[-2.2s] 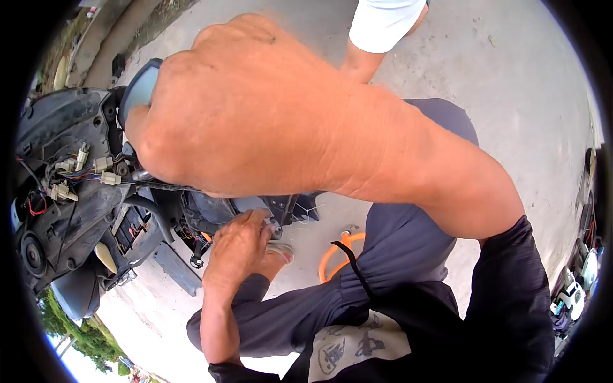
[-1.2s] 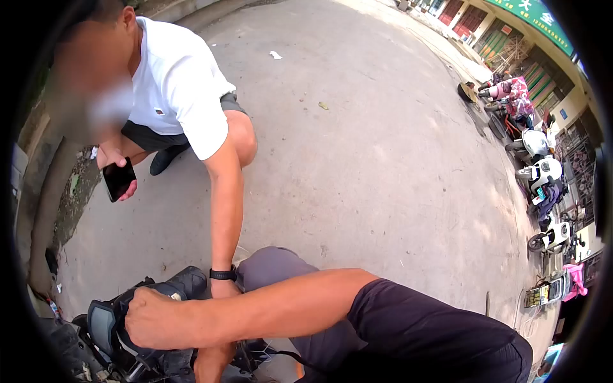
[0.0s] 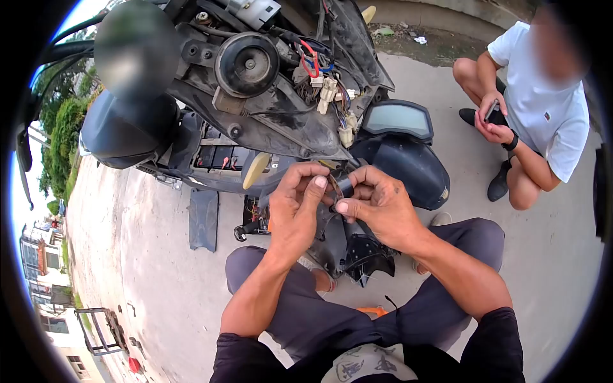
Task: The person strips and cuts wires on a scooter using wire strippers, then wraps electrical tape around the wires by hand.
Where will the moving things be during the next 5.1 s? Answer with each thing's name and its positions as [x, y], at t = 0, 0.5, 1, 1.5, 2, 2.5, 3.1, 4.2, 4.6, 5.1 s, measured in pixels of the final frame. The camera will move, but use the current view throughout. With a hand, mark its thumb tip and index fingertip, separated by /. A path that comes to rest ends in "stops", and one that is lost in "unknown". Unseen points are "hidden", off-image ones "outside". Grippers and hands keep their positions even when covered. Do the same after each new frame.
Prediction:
roll of black electrical tape: [341, 188] [349, 189] [347, 215] [363, 200] [355, 200] [352, 203] [367, 210] [339, 220] [351, 226] [353, 223]
left hand: [329, 182]/[325, 169] [356, 208]/[339, 172] [343, 197]/[337, 194] [342, 209]/[346, 197] [338, 208]/[338, 204] [329, 206]/[328, 196] [355, 222]/[353, 205] [323, 212]/[306, 209] [336, 208]/[324, 204] [337, 224]/[327, 214]
right hand: [338, 203]/[346, 190] [350, 206]/[358, 194] [350, 232]/[359, 217] [363, 219]/[363, 207] [366, 216]/[359, 207] [357, 213]/[356, 195] [372, 201]/[362, 186] [342, 219]/[346, 237] [346, 217]/[338, 212] [351, 209]/[343, 210]

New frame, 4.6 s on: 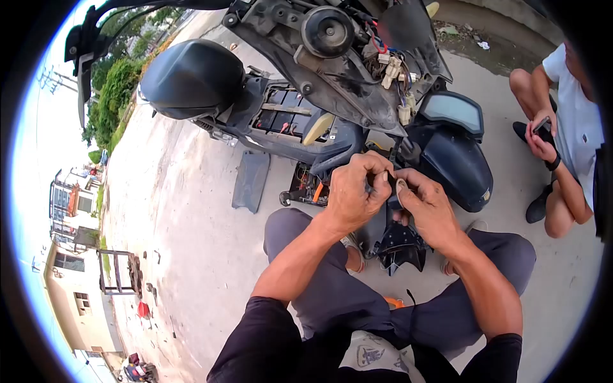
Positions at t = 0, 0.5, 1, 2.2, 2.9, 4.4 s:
roll of black electrical tape: [397, 194] [400, 192] [392, 168] [416, 56] [407, 61] [408, 64]
red scooter wire: [377, 46] [377, 46] [377, 46] [378, 30] [374, 37] [370, 42]
left hand: [387, 173]/[377, 167] [385, 189]/[378, 177] [383, 153]/[375, 150] [380, 42]/[383, 46] [374, 48]/[373, 54] [370, 47]/[380, 55]
right hand: [394, 184]/[387, 182] [400, 180]/[392, 181] [402, 163]/[393, 146] [434, 38]/[427, 42] [424, 42]/[419, 48] [421, 56]/[417, 57]

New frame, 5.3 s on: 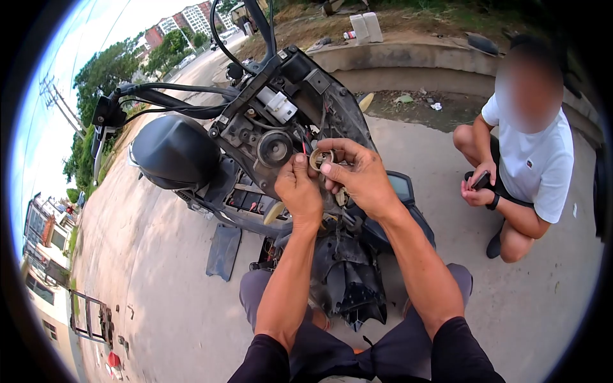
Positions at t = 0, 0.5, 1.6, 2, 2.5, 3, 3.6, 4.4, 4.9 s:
roll of black electrical tape: [322, 160] [326, 155] [328, 157] [320, 160] [319, 163] [319, 161] [318, 164] [347, 157] [343, 147]
right hand: [325, 164]/[319, 149] [328, 159]/[326, 144] [331, 157]/[331, 149] [335, 149]/[335, 143] [319, 141]/[318, 149] [322, 142]/[329, 141] [319, 175]/[317, 159] [343, 159]/[345, 151] [342, 156]/[343, 148]

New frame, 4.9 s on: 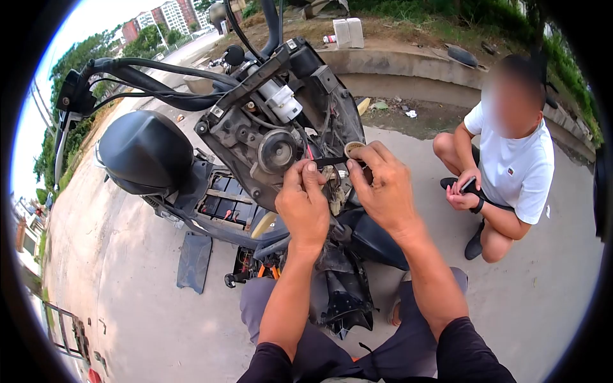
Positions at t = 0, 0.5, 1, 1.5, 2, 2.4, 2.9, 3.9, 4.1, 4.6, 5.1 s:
roll of black electrical tape: [355, 153] [359, 149] [360, 148] [357, 145] [367, 163] [368, 157] [392, 176] [392, 171] [388, 175] [384, 177] [382, 167]
red scooter wire: [309, 153] [313, 150] [317, 137] [314, 143] [318, 142] [321, 139] [321, 139] [327, 143] [325, 144] [324, 145] [322, 148]
left hand: [312, 164]/[311, 163] [331, 179]/[312, 157] [346, 170]/[345, 146] [343, 164]/[343, 150] [347, 170]/[351, 165] [358, 169]/[359, 164] [354, 172]/[358, 159] [331, 169]/[322, 152] [334, 166]/[325, 151] [329, 162]/[326, 157] [313, 153]/[324, 161]
right hand: [353, 163]/[355, 154] [359, 160]/[361, 151] [361, 165]/[364, 157] [359, 161]/[362, 154] [360, 164]/[361, 167] [377, 152]/[373, 161] [366, 178]/[369, 159] [371, 167]/[374, 164] [368, 171]/[372, 168] [369, 171]/[372, 169] [369, 165]/[372, 163]

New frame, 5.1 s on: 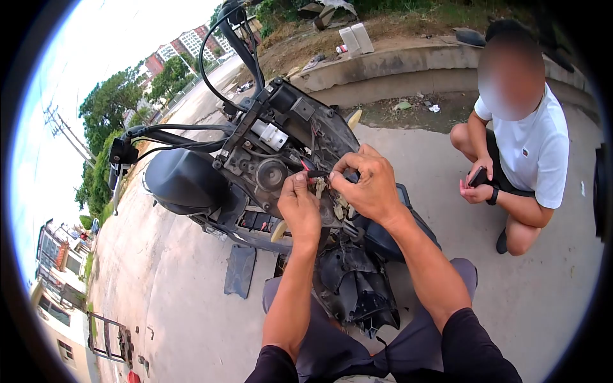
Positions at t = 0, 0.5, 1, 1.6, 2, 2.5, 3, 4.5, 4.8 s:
roll of black electrical tape: [351, 175] [351, 172] [340, 180] [347, 168] [326, 166] [321, 162] [336, 155] hidden hidden
left hand: [297, 172]/[311, 176] [310, 171]/[310, 177] [302, 182]/[296, 179] [305, 180]/[299, 180] [302, 182]/[296, 180] [303, 180]/[295, 177] [304, 181]/[297, 177] [303, 176]/[307, 173] [304, 179]/[298, 176]
right hand: [338, 176]/[342, 174] [339, 171]/[342, 170] [327, 183]/[332, 182] [333, 170]/[337, 165] [312, 167]/[314, 163] [313, 162]/[319, 160] [319, 158]/[323, 159] [314, 176]/[313, 177] [314, 178]/[316, 174]

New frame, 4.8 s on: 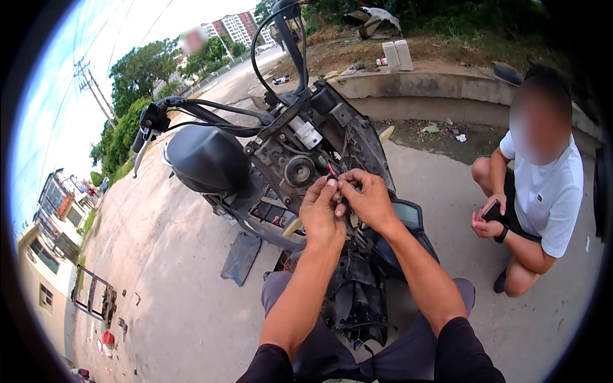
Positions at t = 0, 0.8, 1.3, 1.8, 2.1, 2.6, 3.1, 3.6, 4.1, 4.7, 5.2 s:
left hand: [330, 182]/[325, 178] [333, 191]/[328, 187] [334, 188]/[329, 177] [327, 190]/[325, 178] [329, 191]/[329, 179] [338, 184]/[333, 177] [331, 177]/[332, 177] [328, 177]/[331, 180] [326, 182]/[326, 177] [332, 197]/[322, 182] [331, 185]/[329, 176]
right hand: [340, 183]/[342, 179] [341, 186]/[342, 182] [342, 189]/[340, 184] [341, 183]/[347, 176] [337, 180]/[343, 171] [346, 168]/[351, 171] [353, 172]/[354, 177] [348, 186]/[351, 195] [337, 190]/[336, 181] [343, 180]/[332, 177] [345, 181]/[336, 177]

